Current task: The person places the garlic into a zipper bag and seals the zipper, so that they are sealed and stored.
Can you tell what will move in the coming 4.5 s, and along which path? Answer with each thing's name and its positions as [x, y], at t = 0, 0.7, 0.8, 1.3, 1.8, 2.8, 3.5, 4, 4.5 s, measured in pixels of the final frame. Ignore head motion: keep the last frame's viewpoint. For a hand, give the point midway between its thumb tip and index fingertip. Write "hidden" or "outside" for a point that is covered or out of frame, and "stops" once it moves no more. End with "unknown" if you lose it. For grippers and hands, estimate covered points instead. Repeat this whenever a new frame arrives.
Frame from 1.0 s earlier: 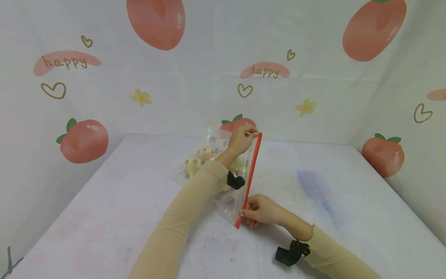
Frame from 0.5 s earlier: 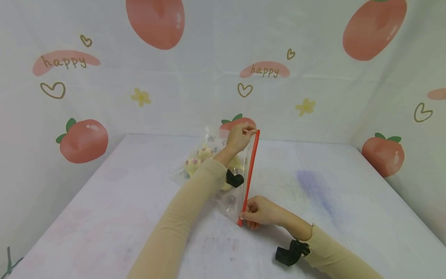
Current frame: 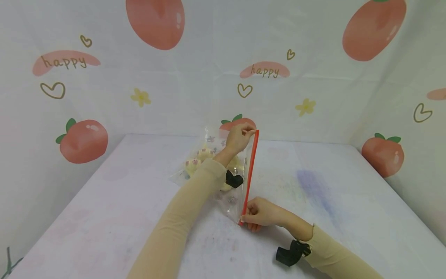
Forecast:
clear red-zippered bag of garlic: [220, 173] [226, 172] [227, 172] [226, 174] [226, 175] [233, 176] stops
left hand: [255, 131] [250, 135] [240, 135] [191, 150] [188, 166] [190, 181] [189, 181] [190, 180] [193, 172]
right hand: [241, 224] [250, 184] [251, 184] [257, 182] [263, 174] [272, 172] stops

